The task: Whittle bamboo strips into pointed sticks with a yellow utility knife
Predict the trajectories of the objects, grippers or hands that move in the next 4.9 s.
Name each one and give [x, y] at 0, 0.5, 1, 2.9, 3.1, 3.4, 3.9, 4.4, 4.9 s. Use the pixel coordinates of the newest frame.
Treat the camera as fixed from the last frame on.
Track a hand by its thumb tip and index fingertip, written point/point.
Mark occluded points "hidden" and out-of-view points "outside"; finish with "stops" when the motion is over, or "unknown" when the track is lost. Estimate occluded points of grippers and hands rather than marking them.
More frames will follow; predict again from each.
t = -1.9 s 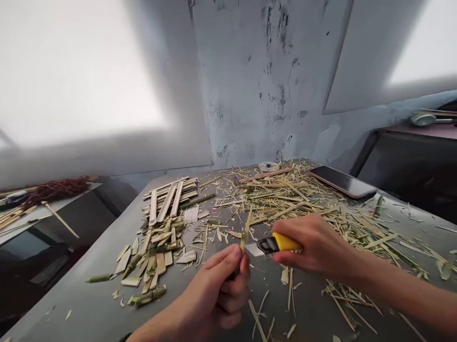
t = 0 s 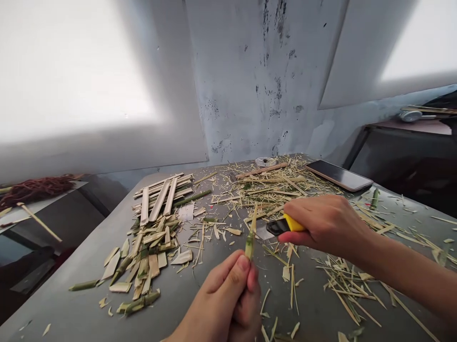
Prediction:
yellow utility knife: [289, 223] [313, 173] [284, 235] [294, 159] [309, 156] [290, 201] [285, 228] stops
pointed bamboo stick: [249, 249] [261, 261] [253, 263] outside [277, 271] [235, 219] [230, 222] [230, 218] [240, 223]
left hand: [255, 253]/[247, 283] [264, 274]/[258, 306] [259, 269]/[255, 298] [308, 319]/outside unknown
right hand: [274, 244]/[295, 230] [318, 173]/[336, 191] [289, 218]/[301, 236] [296, 161]/[300, 181] [311, 147]/[314, 171] [283, 210]/[290, 202] [277, 236]/[283, 228] [277, 235]/[282, 226] [277, 239]/[281, 226]

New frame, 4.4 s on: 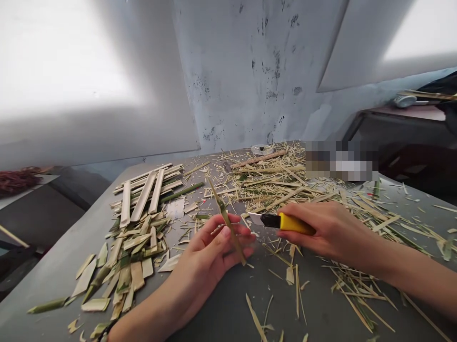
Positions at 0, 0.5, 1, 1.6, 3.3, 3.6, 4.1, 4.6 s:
yellow utility knife: [286, 222] [288, 225] [288, 245] [340, 177] [342, 160] [291, 242] [302, 218] hidden
pointed bamboo stick: [226, 219] [239, 226] [256, 238] [246, 236] [252, 246] [249, 245] [258, 241] [254, 244]
left hand: [231, 228]/[239, 223] [243, 235]/[247, 243] [249, 240]/[252, 273] [244, 239]/[253, 264] [252, 259]/[250, 291] [248, 253]/[249, 288] [272, 267]/[264, 324] [255, 253]/[277, 278]
right hand: [281, 235]/[284, 224] [282, 241]/[285, 224] [281, 263]/[286, 242] [326, 185]/[337, 182] [349, 167]/[348, 172] [284, 261]/[295, 243] [303, 213]/[317, 201] unknown

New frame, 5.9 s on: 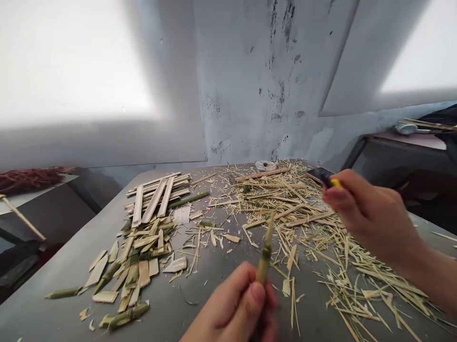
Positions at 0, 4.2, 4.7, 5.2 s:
yellow utility knife: [333, 182] [348, 157] [316, 308] [341, 169]
pointed bamboo stick: hidden hidden [277, 305] [290, 333]
right hand: [322, 190]/[334, 200] [347, 160]/[355, 161] [319, 277]/[315, 293] [340, 173]/[349, 178]

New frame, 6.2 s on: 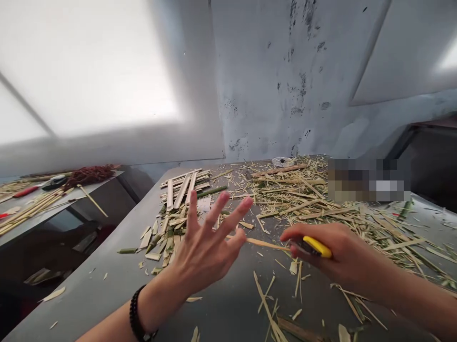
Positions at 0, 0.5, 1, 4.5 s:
yellow utility knife: [314, 247] [318, 238] [318, 239] [316, 244]
pointed bamboo stick: [270, 245] [270, 227] [272, 227] [278, 236]
left hand: [238, 239]/[240, 238] [218, 241]/[199, 179] [155, 205]/[170, 164] [190, 230]/[193, 218]
right hand: [291, 249]/[284, 246] [312, 236]/[300, 234] [316, 233]/[303, 233] [317, 241]/[307, 242]

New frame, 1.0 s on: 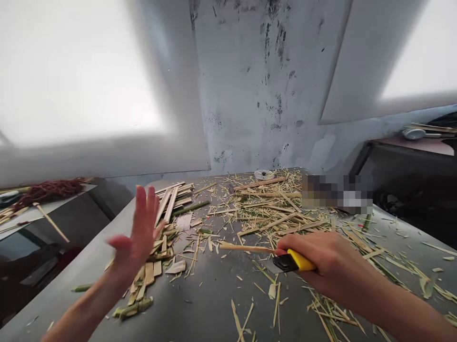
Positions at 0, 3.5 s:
pointed bamboo stick: [253, 249] [259, 258]
left hand: [120, 239]/[144, 187] [166, 259]/[172, 242]
right hand: [295, 255]/[283, 255] [296, 262]/[287, 264]

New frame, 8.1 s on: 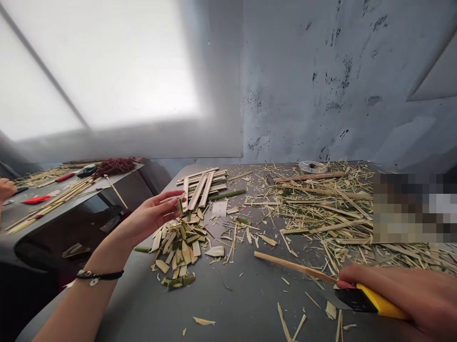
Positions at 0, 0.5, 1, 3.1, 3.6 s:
pointed bamboo stick: hidden hidden [297, 268] [252, 220] [245, 221]
left hand: [180, 201]/[184, 194] [188, 208]/[188, 206] [200, 213]/[208, 209] [233, 238]/[234, 236] [227, 236]/[229, 235]

